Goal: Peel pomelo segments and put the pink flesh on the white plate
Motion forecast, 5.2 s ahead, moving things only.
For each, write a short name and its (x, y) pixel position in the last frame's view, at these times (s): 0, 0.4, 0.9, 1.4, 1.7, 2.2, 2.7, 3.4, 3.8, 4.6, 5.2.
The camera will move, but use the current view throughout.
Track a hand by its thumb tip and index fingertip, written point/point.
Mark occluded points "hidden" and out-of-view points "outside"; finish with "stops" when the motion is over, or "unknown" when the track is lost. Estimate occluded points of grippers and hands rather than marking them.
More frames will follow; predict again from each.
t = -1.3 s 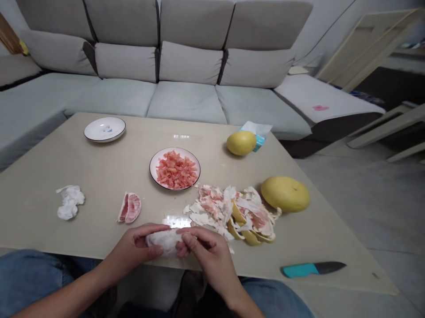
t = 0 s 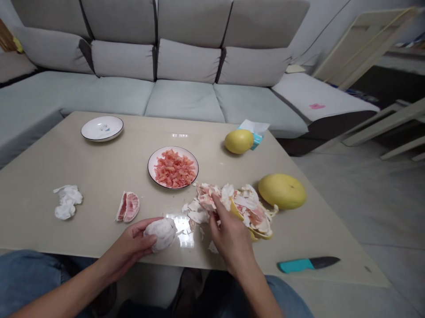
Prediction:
pink pomelo section with white pith: (161, 233) (160, 230) (161, 235) (160, 233) (162, 237) (164, 238) (160, 234) (157, 235) (163, 239) (167, 245) (164, 242)
left hand: (156, 236)/(163, 219) (162, 239)/(165, 218) (164, 245)/(170, 222) (163, 245)/(168, 220) (164, 248)/(169, 222) (165, 249)/(172, 224) (158, 239)/(164, 217) (160, 246)/(163, 224) (158, 250)/(169, 230) (160, 255)/(173, 238) (157, 252)/(170, 233)
right hand: (213, 213)/(213, 195) (212, 213)/(209, 205) (176, 241)/(170, 238) (176, 240)/(171, 235) (181, 239)/(176, 243) (183, 239)/(177, 240) (202, 218)/(197, 217) (200, 220)/(193, 213) (180, 240)/(173, 236) (183, 241)/(180, 249) (181, 240)/(177, 239)

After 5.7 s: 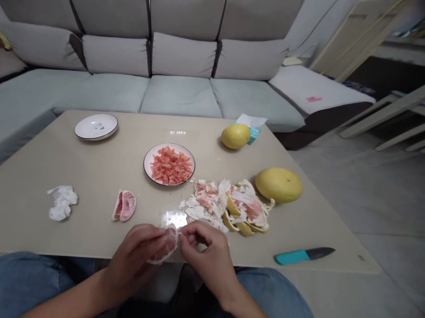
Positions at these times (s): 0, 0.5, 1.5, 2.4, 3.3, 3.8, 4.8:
pink pomelo section with white pith: (164, 245) (160, 247) (150, 226) (157, 235) (154, 233) (154, 235) (162, 240)
left hand: (156, 256)/(169, 239) (156, 259)/(163, 233) (144, 218)/(153, 210) (163, 239)/(169, 230) (151, 226)/(166, 231) (148, 222)/(169, 236) (148, 221)/(164, 277)
right hand: (182, 236)/(177, 240) (183, 231)/(185, 233) (215, 209)/(215, 214) (179, 233)/(174, 238) (209, 207)/(206, 207) (214, 206)/(211, 201) (167, 234)/(163, 238)

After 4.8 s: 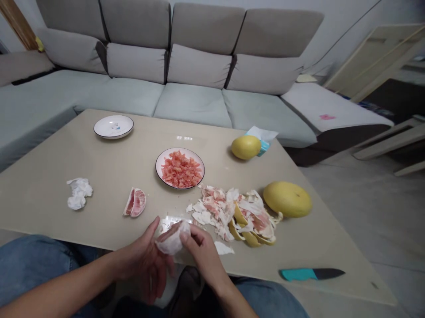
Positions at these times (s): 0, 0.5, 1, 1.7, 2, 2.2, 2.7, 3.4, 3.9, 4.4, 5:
pink pomelo section with white pith: (173, 238) (173, 234) (172, 237) (171, 241) (174, 259) (173, 247) (172, 239) (169, 237) (169, 241) (170, 246) (166, 238)
left hand: (159, 219)/(171, 274) (171, 252)/(177, 224) (175, 256)/(181, 230) (171, 257)/(179, 236) (170, 272)/(180, 244) (172, 266)/(180, 236) (175, 255)/(177, 227) (174, 253)/(176, 228) (170, 259)/(178, 230) (169, 261)/(177, 231) (167, 251)/(173, 223)
right hand: (179, 232)/(174, 236) (171, 244)/(168, 231) (175, 250)/(172, 243) (176, 254)/(173, 247) (183, 239)/(187, 258) (182, 243)/(177, 240) (177, 258)/(172, 231) (176, 255)/(171, 231) (172, 250)/(169, 238) (176, 259)/(168, 240) (168, 246)/(166, 238)

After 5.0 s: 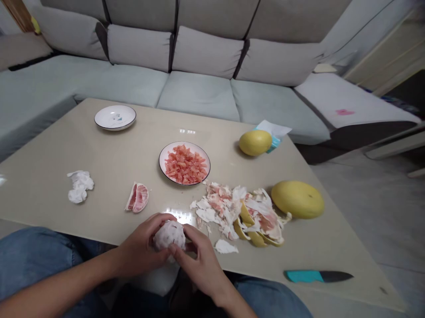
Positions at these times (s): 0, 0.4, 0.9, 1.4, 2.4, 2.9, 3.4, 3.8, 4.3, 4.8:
pink pomelo section with white pith: (170, 237) (172, 239) (174, 232) (174, 236) (178, 235) (177, 222) (176, 238) (140, 213) (141, 205) (104, 170)
pink pomelo segment: hidden hidden hidden hidden hidden hidden hidden (213, 234) (187, 220) (144, 196)
left hand: (171, 250)/(177, 222) (171, 255)/(181, 226) (172, 248)/(180, 218) (170, 247)/(184, 224) (180, 229)/(181, 217) (178, 228)/(176, 205) (164, 240)/(181, 215) (144, 221)/(157, 198) (144, 196)/(148, 194) (94, 166)/(105, 160)
right hand: (172, 245)/(170, 237) (180, 251)/(171, 238) (178, 241)/(175, 227) (176, 246)/(174, 232) (182, 229)/(179, 233) (180, 227)/(178, 218) (193, 244)/(179, 228) (208, 235)/(203, 230) (187, 222)/(184, 210) (154, 200)/(143, 190)

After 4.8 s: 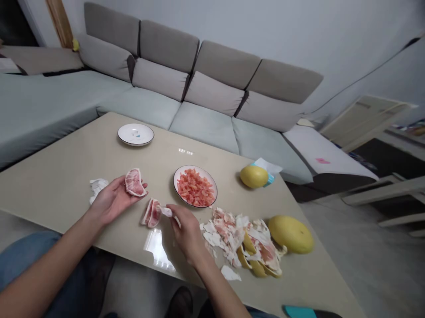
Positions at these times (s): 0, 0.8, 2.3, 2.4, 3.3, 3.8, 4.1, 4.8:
pink pomelo section with white pith: (135, 183) (156, 211) (186, 248) (186, 248) (184, 247) (182, 250) (180, 243) (181, 246)
left hand: (128, 178)/(139, 174) (151, 204)/(159, 197) (176, 261)/(193, 233) (175, 261)/(193, 235) (179, 257)/(189, 235) (173, 261)/(189, 237) (174, 253)/(184, 229) (179, 257)/(186, 234)
right hand: (174, 217)/(166, 207) (186, 235)/(182, 222) (191, 258)/(189, 235) (191, 255)/(189, 236) (186, 259)/(187, 233) (188, 247)/(185, 240) (182, 255)/(179, 234) (183, 259)/(179, 242)

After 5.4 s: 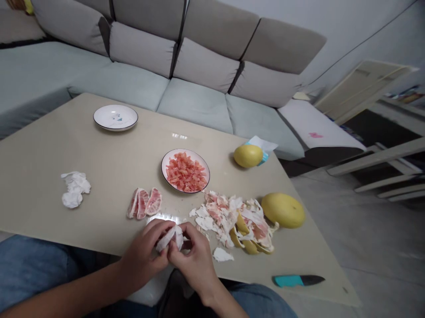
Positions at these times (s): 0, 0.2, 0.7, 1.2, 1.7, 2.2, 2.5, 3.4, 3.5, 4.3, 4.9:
pink pomelo section with white pith: (171, 238) (170, 236) (171, 233) (172, 246) (174, 261) (194, 226) (188, 226) (188, 226) (189, 225) (189, 231) (185, 233)
pink pomelo segment: hidden hidden hidden hidden hidden (120, 187) (118, 181) (124, 191) (124, 191) (117, 174) (117, 174)
opened pink pomelo wedge: (138, 203) (138, 203) (138, 203) (138, 203) (138, 203) (138, 203) (138, 203) (138, 203) (139, 203) (134, 201) (135, 191)
left hand: (165, 246)/(176, 226) (167, 239)/(173, 223) (164, 236)/(173, 224) (167, 239)/(174, 228) (166, 252)/(175, 240) (123, 192)/(127, 186) (117, 181)/(119, 181) (131, 211)/(140, 195) (127, 205)/(137, 193) (127, 197)/(131, 183) (136, 204)/(145, 192)
right hand: (173, 243)/(170, 237) (175, 239)/(172, 235) (172, 240)/(172, 225) (178, 251)/(173, 241) (183, 271)/(177, 255) (198, 227)/(196, 226) (192, 226)/(191, 225) (190, 223)/(189, 224) (191, 224)/(190, 224) (192, 230)/(190, 229) (188, 231)/(189, 235)

